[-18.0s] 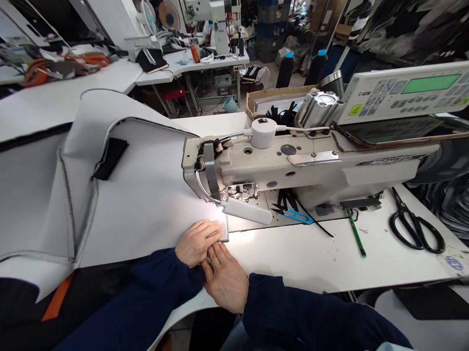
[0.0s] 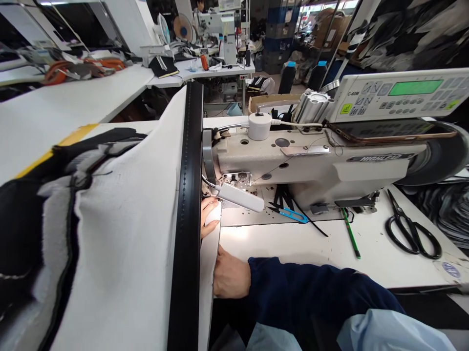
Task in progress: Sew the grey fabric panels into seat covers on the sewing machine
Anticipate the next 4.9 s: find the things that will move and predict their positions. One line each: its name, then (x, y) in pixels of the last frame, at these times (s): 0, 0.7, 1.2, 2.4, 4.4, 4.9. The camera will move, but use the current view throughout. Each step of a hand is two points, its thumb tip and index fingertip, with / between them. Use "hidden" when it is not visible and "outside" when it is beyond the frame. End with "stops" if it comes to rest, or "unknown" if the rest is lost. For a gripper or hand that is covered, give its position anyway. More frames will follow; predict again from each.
grey and black fabric seat cover: (125, 229) (120, 224) (120, 227) (107, 222) (123, 235) (119, 237)
left hand: (215, 218)/(219, 206) (216, 217)/(220, 207) (216, 213)/(217, 207) (208, 207)/(213, 199) unknown

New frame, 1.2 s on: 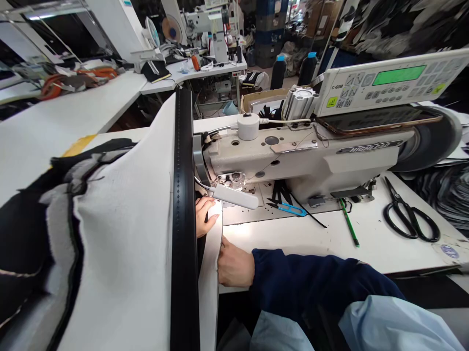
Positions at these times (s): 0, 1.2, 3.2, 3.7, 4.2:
grey and black fabric seat cover: (125, 234) (112, 231) (128, 242) (124, 244) (70, 268)
left hand: (216, 214)/(216, 208) (207, 208)/(212, 201) unknown
right hand: (210, 271)/(213, 274) (218, 231)/(216, 231) (228, 245)/(225, 243) (239, 208)/(245, 195) (203, 323)/(189, 293)

